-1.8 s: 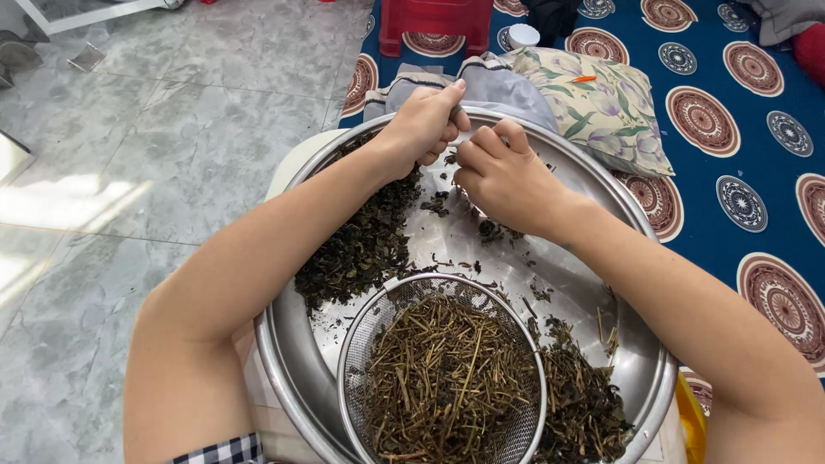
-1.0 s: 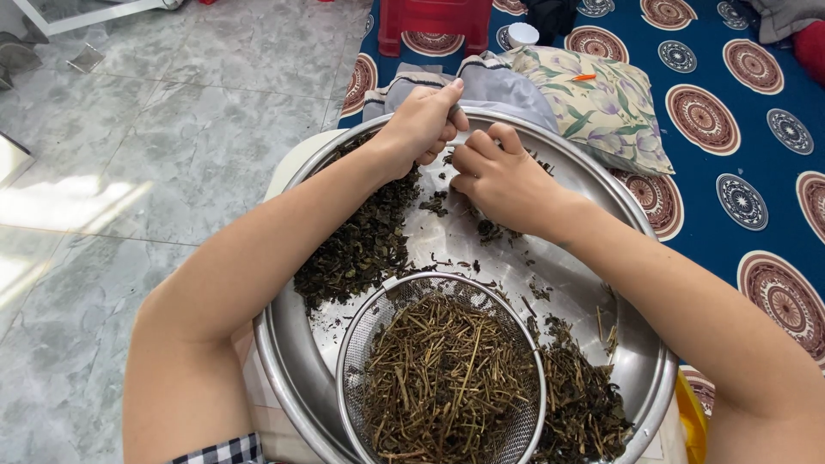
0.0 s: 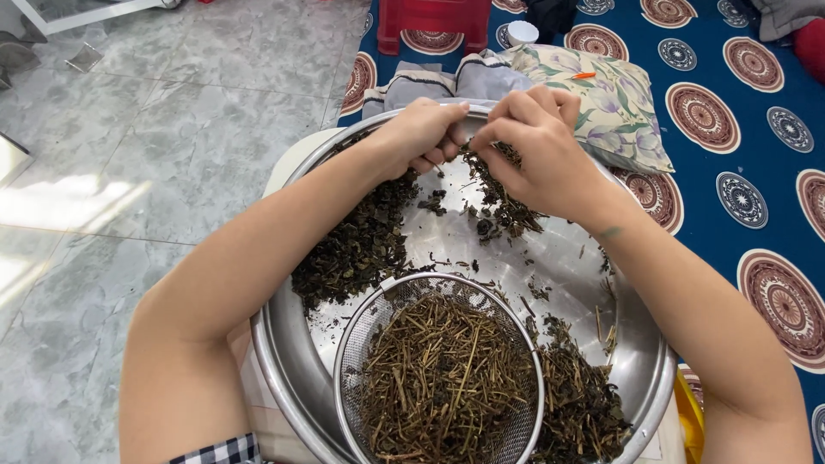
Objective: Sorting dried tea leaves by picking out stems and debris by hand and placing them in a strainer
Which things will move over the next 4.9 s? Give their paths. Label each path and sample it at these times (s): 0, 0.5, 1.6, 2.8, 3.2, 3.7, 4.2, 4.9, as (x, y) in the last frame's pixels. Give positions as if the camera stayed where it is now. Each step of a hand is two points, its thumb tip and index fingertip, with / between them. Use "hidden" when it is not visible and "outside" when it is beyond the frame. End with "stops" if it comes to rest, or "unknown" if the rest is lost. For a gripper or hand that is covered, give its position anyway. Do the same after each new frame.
dark curled tea leaf: (485, 228) (485, 228) (485, 228) (485, 228) (483, 222) (481, 214) (454, 199) (454, 199)
left hand: (467, 102)/(461, 137) (473, 112)/(466, 139) (468, 106)/(462, 135) (492, 105)/(480, 171) (481, 113)/(466, 139) stops
right hand: (476, 148)/(476, 148) (474, 208)/(473, 193) (464, 214)/(474, 210) (479, 149)/(484, 149) (479, 233)/(491, 231) (494, 235)/(506, 233) (480, 212)/(489, 203) (466, 209)/(479, 206)

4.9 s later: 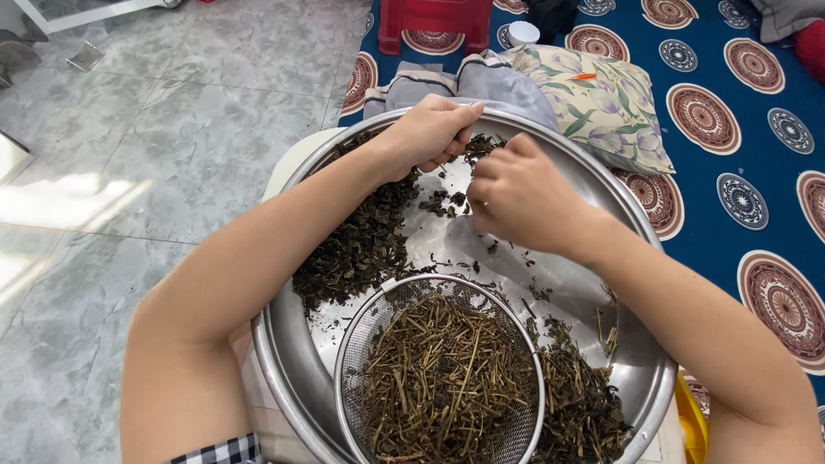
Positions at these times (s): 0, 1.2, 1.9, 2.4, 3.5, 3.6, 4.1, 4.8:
left hand: (480, 109)/(468, 139) (482, 119)/(468, 151) (481, 118)/(468, 151) (483, 123)/(470, 156) (483, 125)/(468, 157) (483, 124)/(469, 156) (514, 120)/(482, 162) (535, 332)/(504, 334)
right hand: (468, 208)/(481, 205) (483, 211)/(495, 212) (482, 195)/(486, 202) (470, 200)/(484, 205) (465, 193)/(477, 197) (468, 185)/(475, 193) (471, 162)/(475, 159) (528, 248)/(535, 245)

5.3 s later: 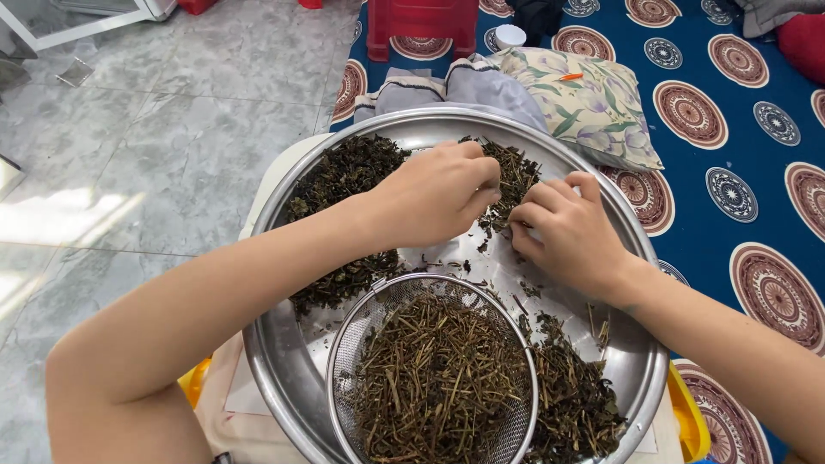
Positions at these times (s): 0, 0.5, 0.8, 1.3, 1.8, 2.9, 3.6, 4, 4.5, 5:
left hand: (491, 194)/(487, 190) (486, 223)/(480, 210) (482, 215)/(475, 206) (487, 206)/(484, 199) (483, 190)/(488, 190) (470, 226)/(472, 217) (468, 226)/(475, 219) (471, 227)/(475, 220) (476, 235)/(478, 222) (480, 231)/(475, 225)
right hand: (507, 225)/(519, 219) (544, 230)/(545, 221) (534, 228)/(534, 215) (525, 219)/(535, 218) (499, 322)/(502, 325) (528, 244)/(498, 237) (535, 223)/(508, 223) (536, 224)/(506, 221) (539, 224)/(511, 222) (542, 222)/(525, 228)

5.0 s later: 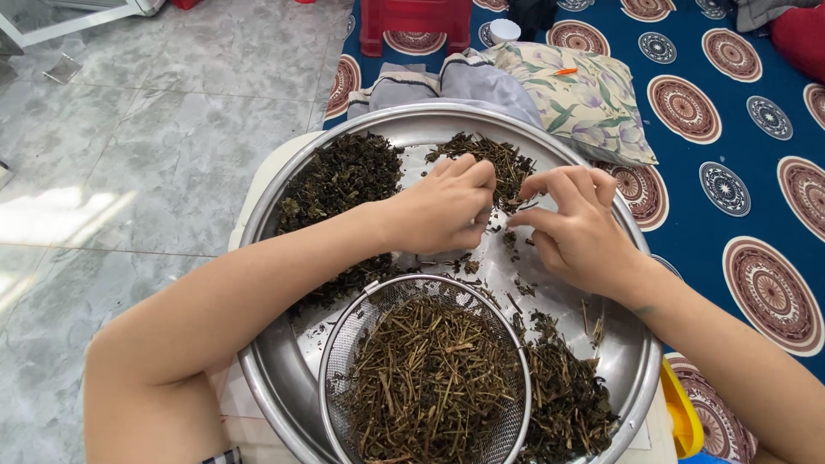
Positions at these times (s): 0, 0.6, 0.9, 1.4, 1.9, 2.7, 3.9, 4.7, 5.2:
left hand: (474, 229)/(470, 223) (461, 225)/(461, 211) (465, 232)/(455, 225) (473, 239)/(465, 237) (452, 200)/(456, 201) (468, 204)/(460, 197) (455, 204)/(459, 200) (456, 204)/(449, 199) (496, 252)/(487, 248)
right hand: (537, 220)/(519, 226) (515, 220)/(519, 220) (518, 215)/(517, 212) (532, 220)/(513, 205) (507, 214)/(491, 222) (522, 205)/(500, 212) (527, 208)/(504, 212) stops

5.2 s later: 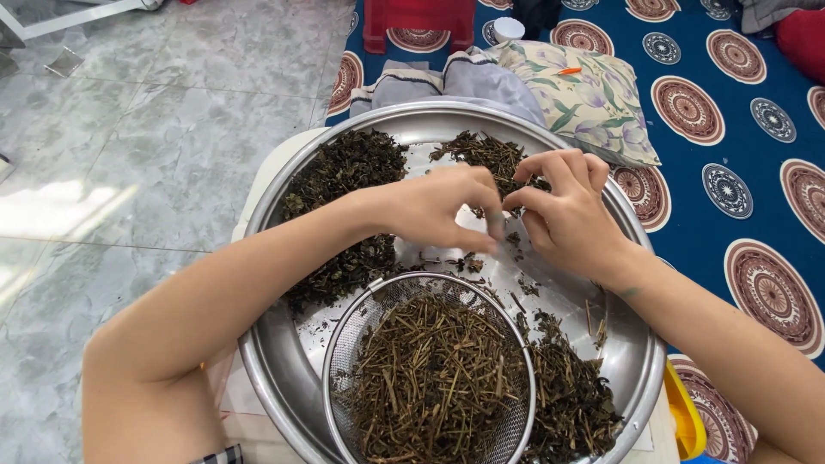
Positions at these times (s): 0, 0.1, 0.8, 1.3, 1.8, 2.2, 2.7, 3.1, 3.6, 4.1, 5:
left hand: (501, 251)/(492, 246) (478, 245)/(472, 222) (477, 212)/(471, 202) (519, 293)/(521, 303) (475, 212)/(478, 212) (474, 211)/(482, 207) (472, 218)/(474, 209) (475, 207)/(476, 208) (473, 210)/(471, 215) (472, 203)/(467, 207) (469, 202)/(455, 201)
right hand: (536, 203)/(513, 211) (535, 202)/(512, 209) (533, 204)/(511, 209) (506, 213)/(513, 225) (530, 214)/(502, 204) stops

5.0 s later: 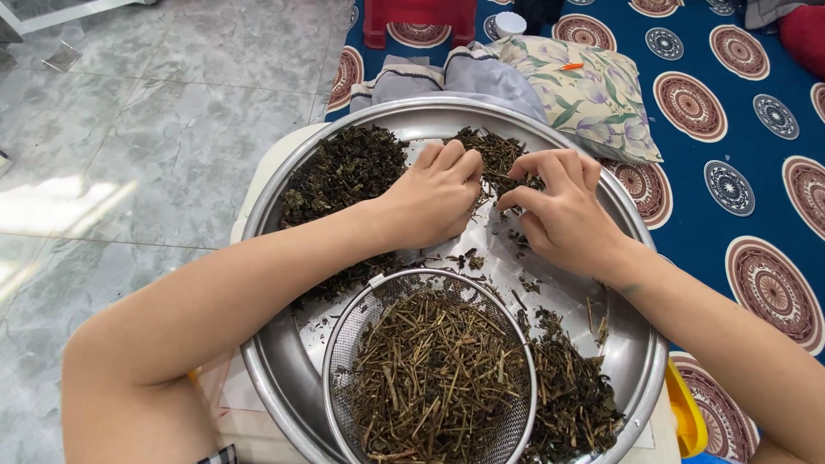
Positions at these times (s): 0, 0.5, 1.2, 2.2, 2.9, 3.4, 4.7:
left hand: (471, 200)/(457, 199) (463, 205)/(466, 197) (472, 207)/(463, 204) (452, 206)/(450, 218) (454, 185)/(439, 181) (444, 173)/(445, 170) (442, 134)/(454, 129)
right hand: (536, 211)/(505, 207) (532, 211)/(505, 209) (534, 208)/(504, 206) (532, 206)/(504, 210) (482, 157)/(473, 159) (465, 189)/(472, 195) (464, 172)/(469, 176)

